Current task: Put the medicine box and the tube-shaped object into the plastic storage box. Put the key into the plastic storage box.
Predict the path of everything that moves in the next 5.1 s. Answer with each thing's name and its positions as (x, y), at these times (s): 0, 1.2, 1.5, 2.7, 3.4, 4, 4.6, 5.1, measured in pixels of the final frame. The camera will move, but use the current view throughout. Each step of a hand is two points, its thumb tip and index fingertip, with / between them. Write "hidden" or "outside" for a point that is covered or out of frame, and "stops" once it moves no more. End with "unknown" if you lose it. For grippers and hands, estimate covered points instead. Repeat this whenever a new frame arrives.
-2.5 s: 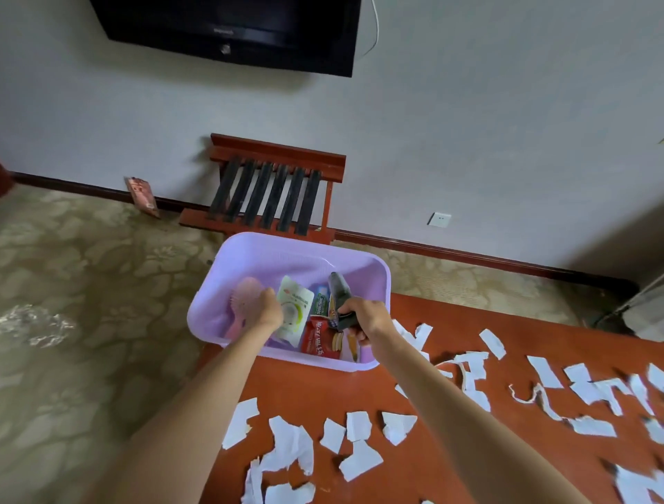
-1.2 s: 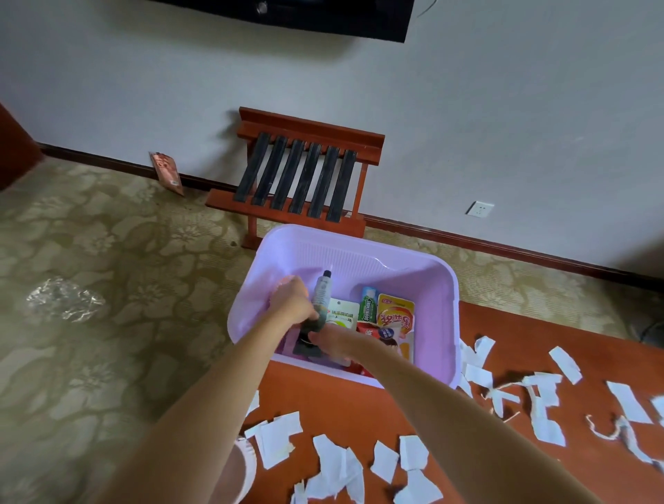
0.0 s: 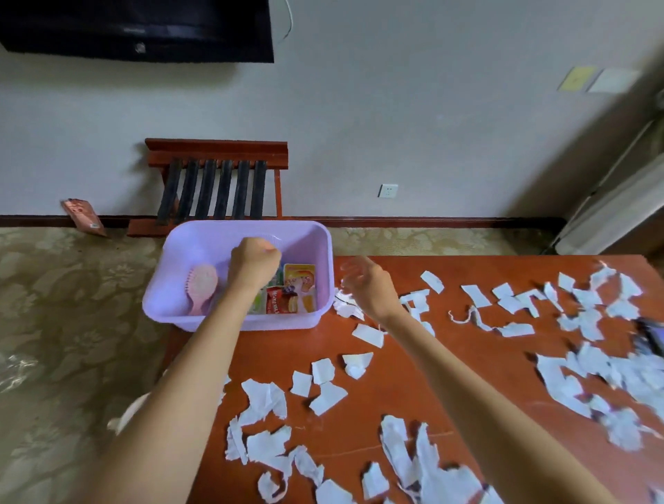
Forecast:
keys with black fob: (645, 341) outside outside (651, 373) (254, 267) (257, 256) (261, 266) (264, 274)
left hand: (271, 255)/(280, 264) outside (640, 350)/(630, 351) (559, 334)/(562, 329) (248, 260)/(259, 258) (255, 254)/(255, 247) (254, 243)/(252, 235) (375, 354)/(375, 345)
right hand: (352, 274)/(343, 267) outside (649, 350)/(647, 351) (591, 363)/(610, 370) (307, 279)/(299, 283) (294, 270)/(288, 270) (318, 263)/(309, 266) (437, 394)/(425, 385)

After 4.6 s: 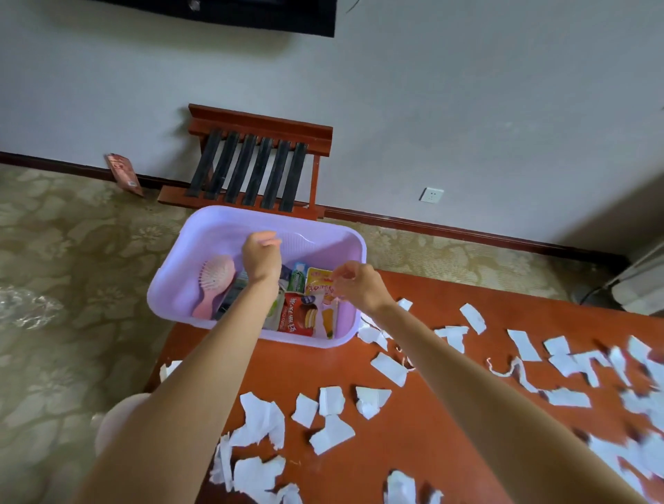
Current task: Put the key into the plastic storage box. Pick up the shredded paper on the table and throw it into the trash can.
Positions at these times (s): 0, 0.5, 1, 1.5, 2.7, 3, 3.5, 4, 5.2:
bunch of white paper scraps with long strips: outside outside outside outside outside (388, 478) (401, 476) (384, 457) outside
left hand: (274, 244)/(273, 233) (394, 413)/(396, 400) outside outside (420, 495)/outside outside/(396, 465) outside/(410, 478) (427, 502)/outside outside
right hand: (342, 280)/(331, 281) (461, 473)/(447, 455) outside outside outside outside outside outside outside

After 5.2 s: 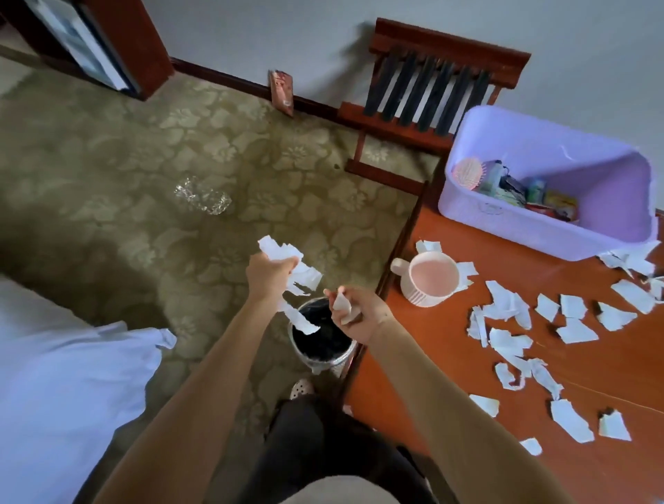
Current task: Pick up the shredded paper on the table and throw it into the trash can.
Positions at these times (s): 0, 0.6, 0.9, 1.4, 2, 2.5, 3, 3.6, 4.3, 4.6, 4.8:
bunch of white paper scraps with long strips: (290, 268) (303, 323) (316, 334) (323, 334) (323, 334) (323, 334) (323, 334) hidden hidden hidden hidden
small wad of white paper scraps: (343, 306) (312, 316) (323, 332) hidden hidden hidden hidden hidden hidden hidden hidden
bunch of white paper scraps: (427, 246) (427, 246) (427, 246) (427, 246) (427, 246) (427, 246) (427, 251) (432, 257) (512, 307) (502, 319) (503, 315)
bunch of torn white paper pieces: (465, 273) (465, 273) (465, 273) (465, 273) (465, 273) (465, 273) (465, 273) (457, 271) (554, 310) (591, 327) (578, 333)
left hand: (293, 260)/(285, 267) (295, 290)/(293, 294) (309, 310)/(307, 313) (307, 295)/(312, 308) (325, 266)/(335, 268) (441, 287)/(455, 294) (420, 246)/(435, 241) (429, 256)/(435, 250) (519, 294)/(519, 289) (512, 313)/(512, 308) (512, 310)/(511, 308)
right hand: (339, 304)/(339, 293) (311, 318)/(311, 303) (323, 330)/(322, 321) (327, 316)/(327, 319) (358, 285)/(353, 278) (468, 332)/(497, 316) (463, 286)/(473, 252) (456, 276)/(464, 265) (550, 318)/(559, 303) (590, 331)/(594, 316) (570, 330)/(577, 318)

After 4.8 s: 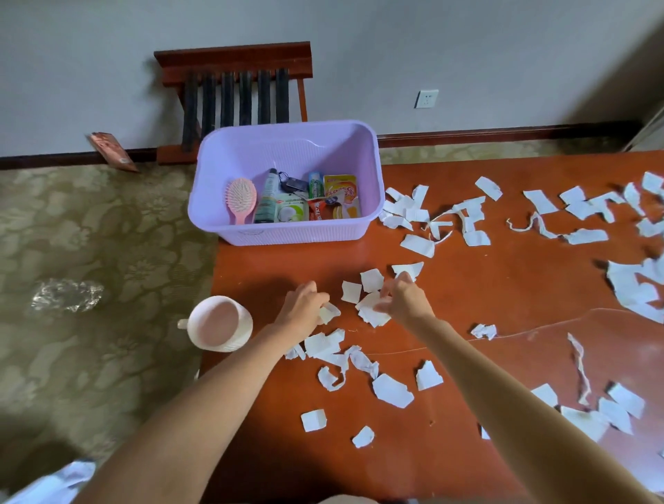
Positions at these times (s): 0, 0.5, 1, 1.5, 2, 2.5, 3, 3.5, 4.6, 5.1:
bunch of white paper scraps: (328, 312) (320, 294) (296, 346) (299, 350) (289, 336) (304, 352) (303, 350) (271, 375) (268, 398) (252, 398)
bunch of torn white paper pieces: (378, 304) (372, 305) (325, 346) (324, 342) (324, 306) (335, 346) (324, 347) (326, 337) (313, 418) (316, 363)
left hand: (322, 309)/(324, 305) (312, 292)/(311, 278) (290, 347)/(285, 320) (296, 342)/(291, 334) (290, 323)/(283, 322) (302, 352)/(296, 324) (306, 340)/(299, 342) (273, 373)/(250, 360) (260, 398)/(248, 395) (243, 394)/(230, 393)
right hand: (373, 304)/(381, 287) (367, 310)/(377, 289) (333, 361)/(336, 316) (333, 343)/(333, 316) (327, 312)/(333, 289) (334, 358)/(342, 330) (337, 345)/(335, 342) (322, 334)/(333, 337) (328, 415)/(324, 410) (317, 377)/(322, 351)

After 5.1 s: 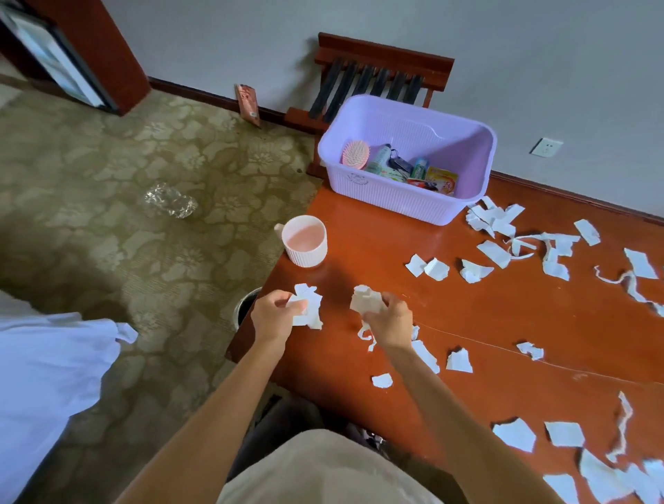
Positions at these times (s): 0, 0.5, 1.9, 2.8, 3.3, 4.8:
bunch of white paper scraps: (305, 307) (220, 268) (246, 307) hidden hidden hidden
bunch of torn white paper pieces: (366, 302) (250, 274) (252, 313) hidden hidden hidden
small bunch of white paper scraps: (404, 325) (404, 325) (404, 325) (404, 325) (404, 325) (421, 312)
small bunch of torn white paper: (382, 380) (382, 380) (382, 380) (382, 380) (380, 380) (456, 353)
left hand: (302, 297)/(290, 295) (221, 266)/(214, 265) (241, 298)/(248, 299) (255, 283)/(260, 286) (371, 325)/(377, 327) (420, 308)/(414, 309)
right hand: (364, 312)/(374, 297) (251, 281)/(255, 286) (255, 314)/(259, 316) (286, 318)/(297, 315) (376, 371)/(400, 364) (464, 361)/(469, 355)

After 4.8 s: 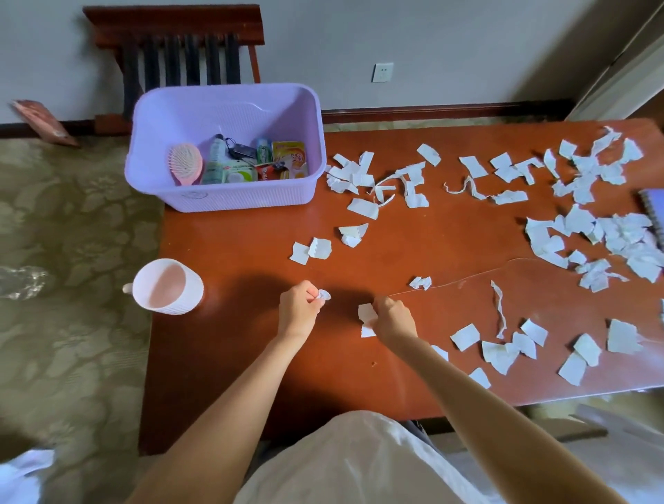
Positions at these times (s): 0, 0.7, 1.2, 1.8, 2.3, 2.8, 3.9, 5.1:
small bunch of white paper scraps: (322, 296) (309, 253) (323, 247) (321, 252) (312, 249) (377, 264) (370, 215) (382, 200)
small bunch of torn white paper: (367, 315) (377, 314) (373, 267) (350, 231) (349, 235) (431, 243) (419, 189) (406, 182)
left hand: (319, 294)/(314, 296) (309, 253)/(304, 254) (328, 253)/(312, 227) (313, 249)/(312, 247) (312, 251)/(305, 245) (379, 261)/(370, 251) (366, 214)/(364, 207) (382, 204)/(374, 188)
right hand: (375, 321)/(378, 312) (379, 313)/(370, 301) (380, 268)/(384, 266) (355, 240)/(353, 224) (353, 238)/(352, 226) (418, 256)/(429, 240) (413, 201)/(421, 198) (399, 191)/(408, 193)

